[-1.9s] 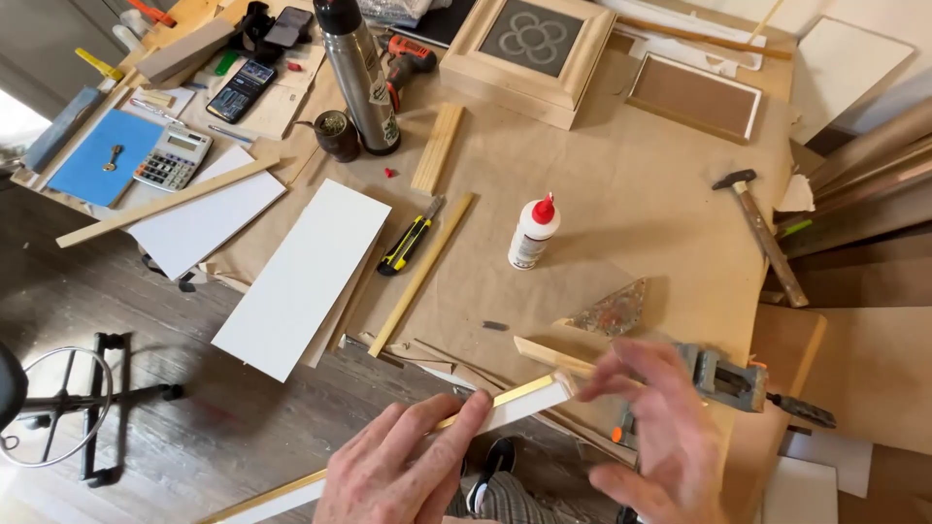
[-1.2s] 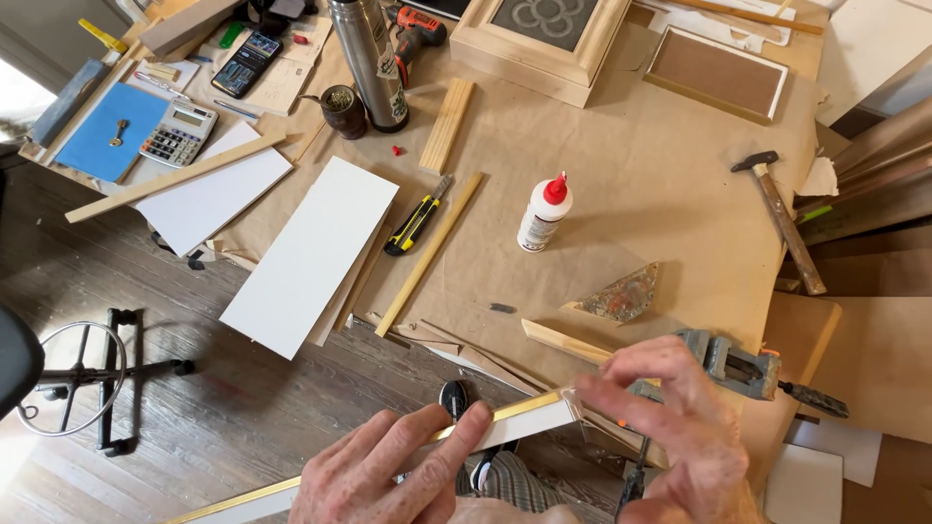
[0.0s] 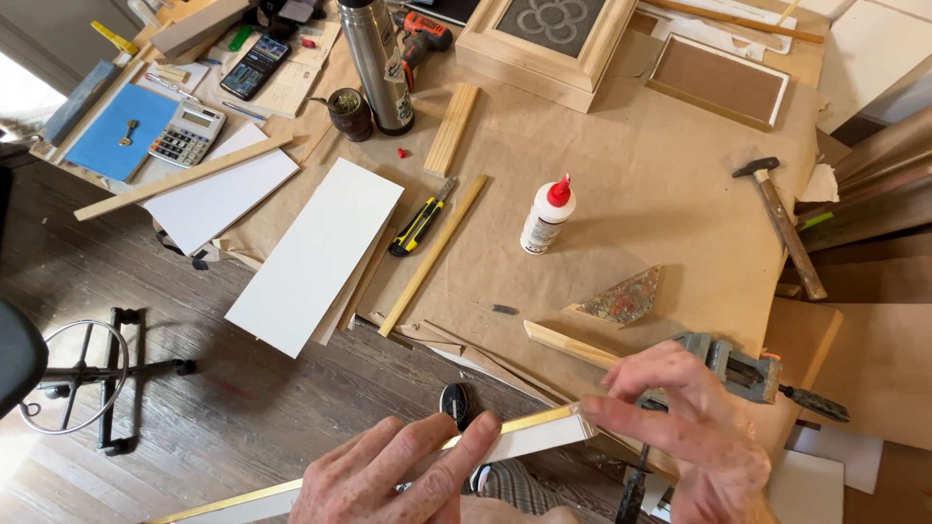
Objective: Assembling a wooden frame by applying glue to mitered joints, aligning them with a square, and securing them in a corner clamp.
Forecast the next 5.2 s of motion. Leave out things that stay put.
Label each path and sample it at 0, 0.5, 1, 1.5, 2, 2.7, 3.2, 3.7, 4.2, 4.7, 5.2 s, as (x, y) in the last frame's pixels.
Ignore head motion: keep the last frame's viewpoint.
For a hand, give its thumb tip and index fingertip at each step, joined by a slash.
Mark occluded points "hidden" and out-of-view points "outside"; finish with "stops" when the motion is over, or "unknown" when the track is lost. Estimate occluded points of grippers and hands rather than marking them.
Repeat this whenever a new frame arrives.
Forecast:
L-shaped white and gold frame half: (269, 502) (273, 500) (267, 506) (260, 509) (295, 481) (542, 318) (883, 327) (858, 370) (677, 257) (660, 263) (667, 255)
white glue bottle with red nozzle: (548, 217) (548, 217) (548, 217) (548, 217) (548, 217) (548, 217) (548, 217) (529, 164) (504, 101) stops
left hand: (444, 460)/(487, 419) (442, 459)/(487, 424) (467, 479)/(485, 431) (440, 456)/(484, 433) (469, 459)/(518, 426) (512, 441)/(520, 429) (576, 294)/(573, 309) (552, 178)/(521, 146) (513, 101)/(476, 71) (557, 245)/(578, 222) (588, 301)/(601, 295)
right hand: (615, 454)/(583, 407) (610, 449)/(591, 430) (643, 477)/(578, 412) (584, 440)/(588, 432) (745, 465)/(706, 400) (571, 259)/(528, 142) outside (926, 370)/outside (754, 288)/(776, 276) (732, 287)/(749, 274) (731, 284)/(748, 272)

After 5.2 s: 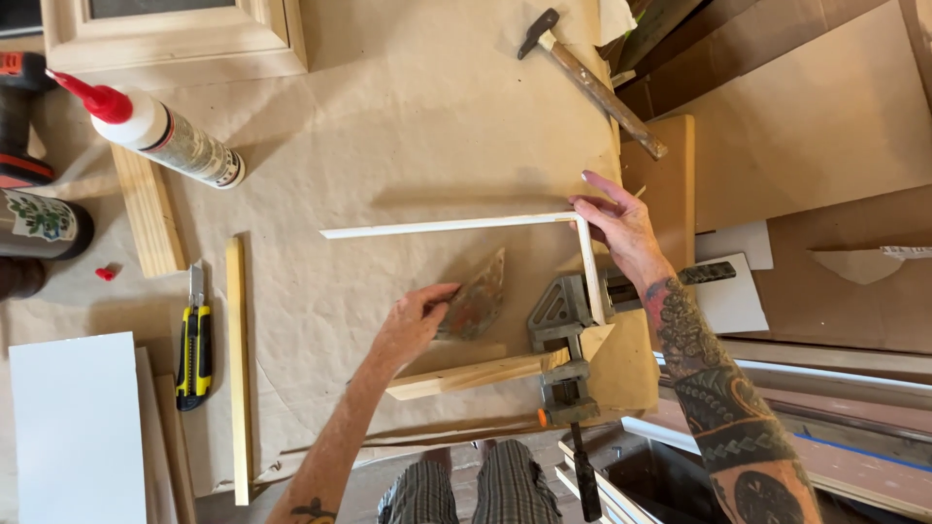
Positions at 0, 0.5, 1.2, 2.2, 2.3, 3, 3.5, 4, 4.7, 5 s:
L-shaped white and gold frame half: (492, 221) (488, 253) outside stops
L-shaped white and gold frame half marked 15x36: (239, 367) (239, 367) (245, 321) outside outside outside outside outside outside outside
white glue bottle with red nozzle: (163, 137) (163, 137) (163, 137) (150, 144) (188, 194) (253, 432) hidden hidden hidden hidden
paint-stained triangular square: (475, 301) (469, 315) (448, 345) stops
left hand: (447, 308)/(458, 287) (442, 319)/(447, 303) (253, 396)/(224, 389) outside outside outside outside outside outside outside
right hand: (575, 205)/(586, 176) (562, 219)/(571, 186) (486, 236)/(487, 200) (192, 126)/(168, 121) (194, 142)/(182, 129) (277, 474)/(265, 360) unknown

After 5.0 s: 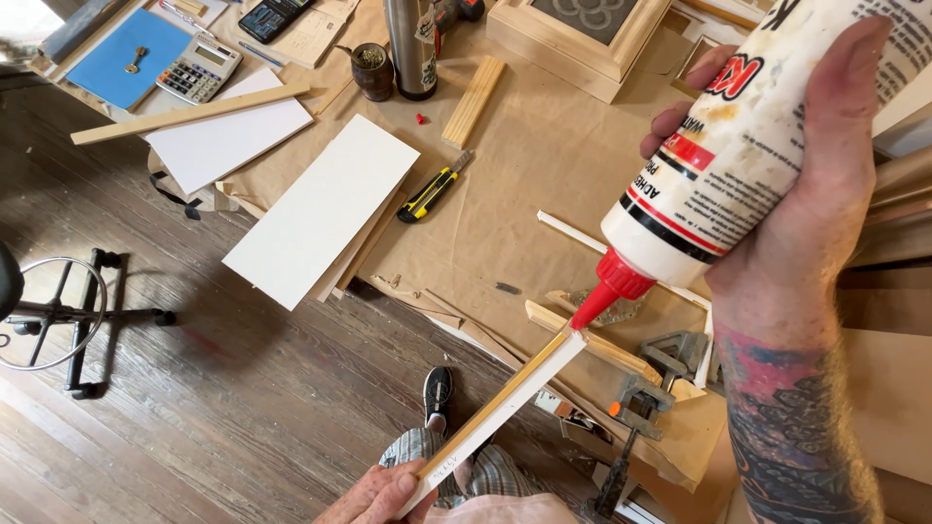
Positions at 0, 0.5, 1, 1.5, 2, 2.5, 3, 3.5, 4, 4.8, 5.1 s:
L-shaped white and gold frame half marked 15x36: (478, 426) (478, 423) (469, 405) (261, 275) (272, 264) (273, 262) (256, 255) (215, 253) (180, 221) (184, 246) (177, 249)
white glue bottle with red nozzle: (740, 138) (754, 145) (804, 136) (701, 314) (673, 300) (671, 303) (690, 231) (585, 164) (544, 149) stops
left hand: (421, 472)/(429, 464) (422, 474)/(430, 465) (412, 460)/(431, 450) (224, 269)/(287, 254) (236, 258)/(295, 247) (236, 257)/(300, 242) (216, 247)/(275, 236) (197, 251)/(230, 237) (151, 212)/(177, 186) (127, 231)/(159, 186) (122, 234)/(154, 187)
right hand: (876, 45)/(752, 48) (911, 54)/(754, 65) outside/(859, 28) (807, 295)/(753, 180) (773, 286)/(690, 180) (763, 290)/(689, 177) (782, 180)/(719, 109) (556, 163)/(528, 134) (502, 180)/(484, 172) (534, 376)/(487, 335) (528, 407)/(494, 342)

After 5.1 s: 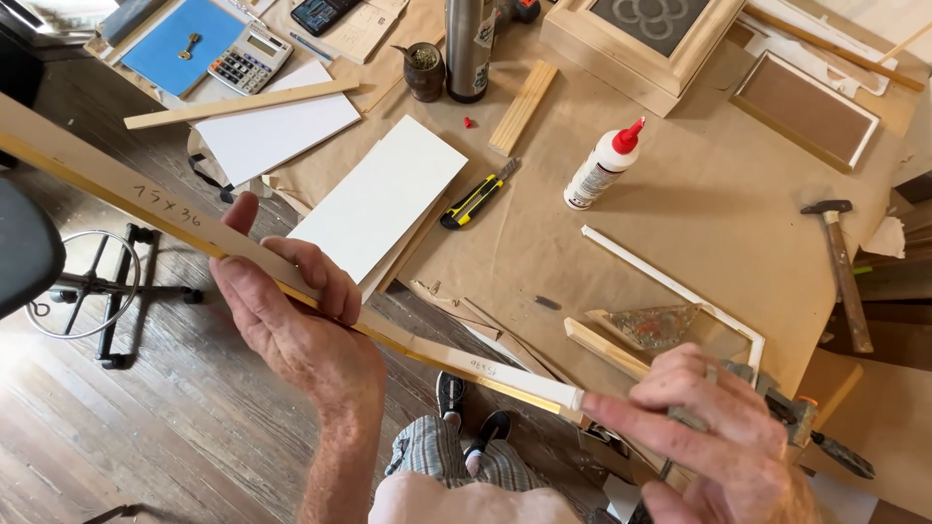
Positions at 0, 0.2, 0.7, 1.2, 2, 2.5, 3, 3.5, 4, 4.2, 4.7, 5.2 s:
right hand: (639, 472)/(593, 392) (657, 464)/(600, 386) outside/(590, 408) outside/(582, 432) outside/(606, 407) outside/(576, 405) outside/(575, 399) outside/(583, 409) outside/(595, 411) outside/(590, 410) outside/(598, 416) outside/(601, 416)

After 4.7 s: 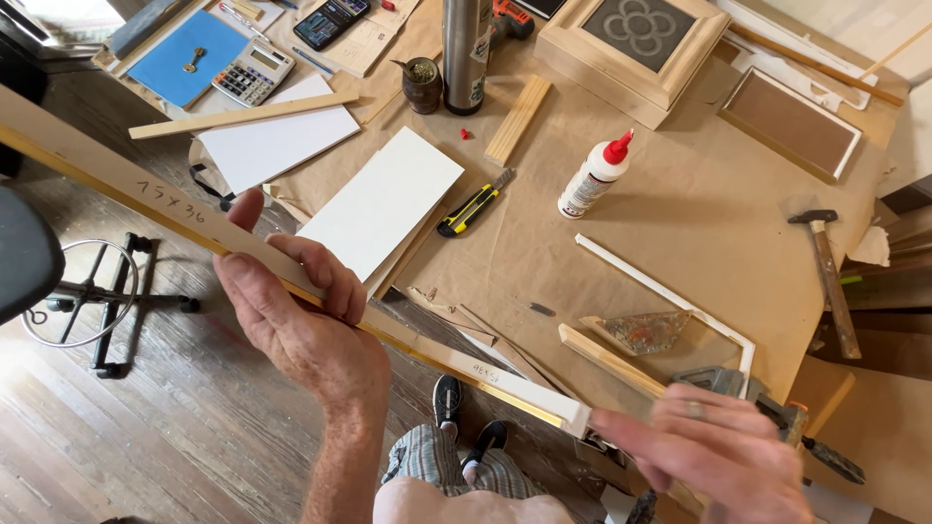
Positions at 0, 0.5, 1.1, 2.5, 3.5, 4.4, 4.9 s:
L-shaped white and gold frame half marked 15x36: (278, 271) (278, 269) (498, 307) (366, 409) (363, 433) (370, 445) (367, 442)
left hand: (232, 257)/(257, 203) (229, 256)/(258, 197) (472, 297)/(523, 326) (544, 434)/(549, 357) (551, 464)/(556, 380) (551, 471)/(569, 396) (558, 470)/(572, 396)
right hand: outside/(587, 410) outside/(590, 410) (680, 216)/(717, 102) outside/(683, 439) outside/(696, 486) outside/(703, 486) outside/(701, 486)

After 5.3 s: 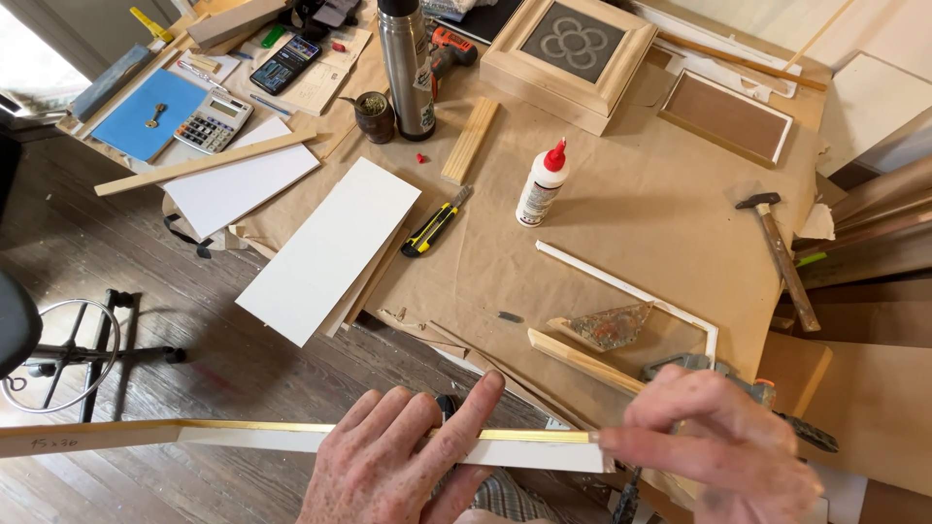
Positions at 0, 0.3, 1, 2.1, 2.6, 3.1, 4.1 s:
L-shaped white and gold frame half marked 15x36: (296, 435) (301, 435) (301, 438) (290, 442) (290, 445) (299, 463) (298, 462)
left hand: (488, 449)/(493, 376) (489, 446)/(494, 377) (487, 448)/(498, 381) (488, 460)/(493, 382) (483, 454)/(491, 379) (482, 424)/(473, 359) (486, 459)/(482, 381)
right hand: outside/(604, 440) (717, 522)/(619, 445) (674, 513)/(619, 483) (622, 496)/(631, 489) (619, 491)/(629, 490) (630, 496)/(630, 431) outside/(608, 397)

